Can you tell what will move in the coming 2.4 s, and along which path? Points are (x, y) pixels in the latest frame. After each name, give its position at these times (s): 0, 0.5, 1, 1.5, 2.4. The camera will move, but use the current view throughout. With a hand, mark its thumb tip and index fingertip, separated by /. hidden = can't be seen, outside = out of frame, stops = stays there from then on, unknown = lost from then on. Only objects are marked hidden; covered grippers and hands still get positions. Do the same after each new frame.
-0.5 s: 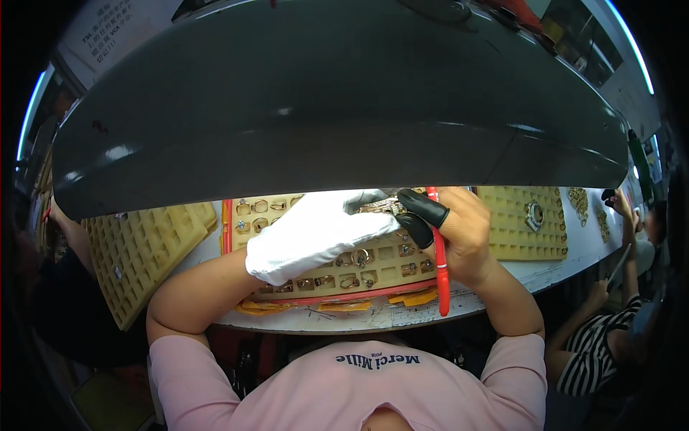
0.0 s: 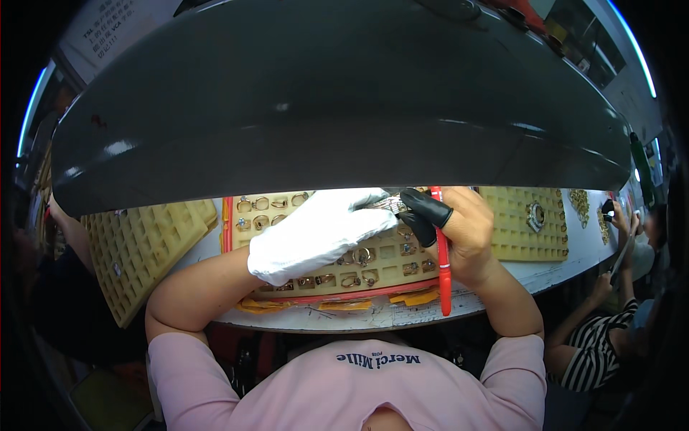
red marker pen: (442, 252) (481, 256) (479, 256) (474, 260) (468, 261)
left hand: (391, 222)/(395, 217) (400, 235)/(395, 216) (387, 239)/(382, 225) (385, 241)/(377, 226) (391, 238)/(381, 225)
right hand: (417, 231)/(421, 212) (435, 207)/(434, 193) (419, 236)/(427, 212) (426, 233)/(429, 215) (422, 237)/(423, 215)

